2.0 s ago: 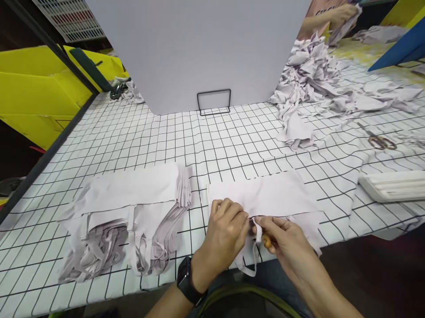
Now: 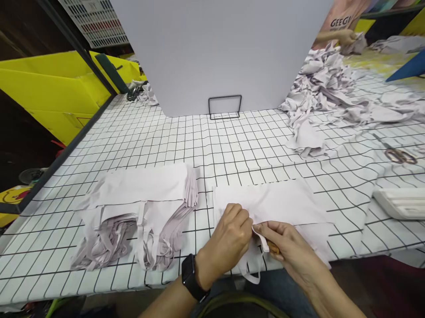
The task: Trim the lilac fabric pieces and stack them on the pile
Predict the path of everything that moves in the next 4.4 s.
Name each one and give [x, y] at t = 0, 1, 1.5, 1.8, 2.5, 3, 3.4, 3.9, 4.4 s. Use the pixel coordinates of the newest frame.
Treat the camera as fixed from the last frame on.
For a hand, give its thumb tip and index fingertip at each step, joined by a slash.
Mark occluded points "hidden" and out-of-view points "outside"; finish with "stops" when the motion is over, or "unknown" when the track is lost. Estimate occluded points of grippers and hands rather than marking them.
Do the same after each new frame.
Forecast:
lilac fabric top with straps: [269, 208] [280, 215] hidden outside [143, 193] [95, 186] [104, 219] stops
lilac fabric top with straps: [307, 138] [307, 138] hidden hidden hidden [309, 132] [269, 201] [312, 206] [292, 221]
left hand: [250, 225]/[250, 236] [219, 191]/[221, 184] [154, 278]/[155, 276] unknown
right hand: [251, 224]/[268, 242] [315, 184]/[314, 184] unknown

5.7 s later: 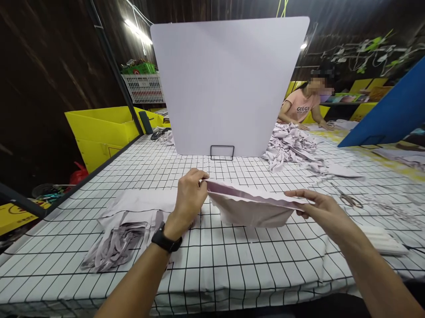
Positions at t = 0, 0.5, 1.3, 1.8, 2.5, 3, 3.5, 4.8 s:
lilac fabric top with straps: [252, 208] [245, 227] [251, 219] [255, 204] [264, 188] hidden [288, 287] [242, 224]
left hand: [201, 181]/[210, 179] [221, 210]/[225, 207] [241, 238]/[237, 236] [212, 210]/[214, 216] [191, 179]/[186, 183] unknown
right hand: [291, 200]/[287, 198] [259, 206]/[257, 206] [250, 193]/[250, 196] [308, 177]/[302, 175] [353, 171]/[352, 166] unknown

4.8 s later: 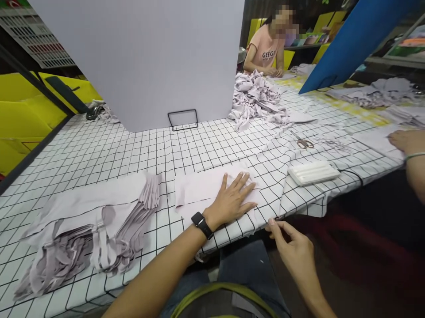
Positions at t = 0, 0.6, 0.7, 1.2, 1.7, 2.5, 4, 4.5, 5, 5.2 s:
lilac fabric top with straps: [211, 190] [211, 192] [211, 194] [212, 196] [215, 189] [214, 180] [212, 185] [219, 188] [213, 196] [215, 193]
small orange-handled tool: hidden hidden hidden hidden [286, 264] [248, 210] hidden hidden hidden hidden
left hand: [259, 206]/[255, 184] [262, 212]/[254, 185] [262, 212]/[253, 185] [262, 212]/[255, 185] [248, 216]/[254, 213] [231, 190]/[231, 195] [235, 191]/[235, 198] [183, 209]/[188, 204] [200, 231]/[198, 216] [201, 231]/[198, 215]
right hand: [266, 220]/[265, 231] [267, 258]/[265, 269] [274, 269]/[270, 282] [310, 316]/[299, 308] [274, 243]/[266, 240] [241, 193]/[242, 205] [239, 192]/[244, 203] [207, 259]/[208, 257] [217, 310]/outside unknown

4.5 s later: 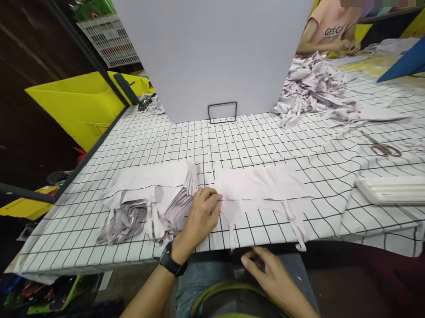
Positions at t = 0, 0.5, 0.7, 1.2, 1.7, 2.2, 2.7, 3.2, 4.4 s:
lilac fabric top with straps: [260, 188] [257, 195] [258, 192] [256, 196] [258, 187] [260, 181] [258, 180] [258, 180] [263, 188]
small orange-handled tool: hidden hidden hidden hidden [268, 246] [259, 210] [258, 207] [259, 207] hidden
left hand: [222, 202]/[227, 199] [238, 228]/[236, 212] [238, 228]/[236, 212] [237, 237]/[247, 234] [242, 206]/[247, 201] [246, 192]/[249, 198] [246, 192]/[247, 200] [245, 192]/[245, 200] [221, 185]/[227, 178]
right hand: [242, 257]/[241, 255] [257, 313]/outside unknown

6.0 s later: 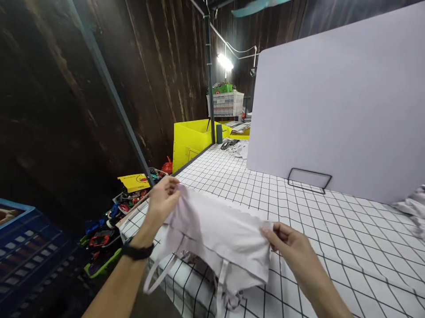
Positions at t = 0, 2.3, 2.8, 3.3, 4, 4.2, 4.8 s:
lilac fabric top with straps: [219, 234] hidden hidden [216, 211] stops
bunch of crumpled lilac fabric pieces: hidden outside outside [424, 271] [397, 254] [393, 253] outside
right hand: [263, 228]/[264, 238] outside outside outside outside [387, 275]/[372, 254] outside

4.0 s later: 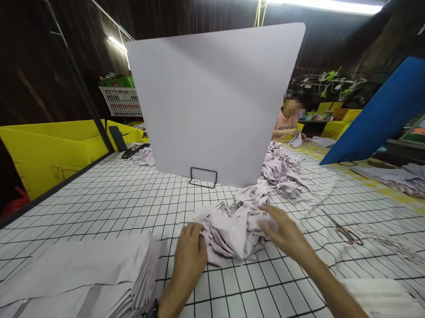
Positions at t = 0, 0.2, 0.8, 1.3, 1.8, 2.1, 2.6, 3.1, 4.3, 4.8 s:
bunch of crumpled lilac fabric pieces: [234, 230] [236, 227] [285, 221] [284, 227] [281, 236] stops
lilac fabric top with straps: hidden hidden [221, 229] [206, 229] [222, 243] [208, 316] [171, 311] [180, 297] outside outside
left hand: [199, 236]/[208, 233] [213, 251]/[218, 238] [183, 235]/[197, 225] [217, 228]/[223, 231] [213, 230]/[214, 234] [190, 275]/[190, 271] outside/[145, 289] outside/[128, 317] [191, 241]/[197, 238] outside
right hand: [259, 223]/[256, 208] [241, 240]/[235, 226] [302, 202]/[302, 195] [264, 221]/[257, 209] [228, 247]/[224, 228] [227, 312]/[219, 310] outside/[192, 301] [215, 223]/[218, 215] outside [249, 241]/[244, 242]

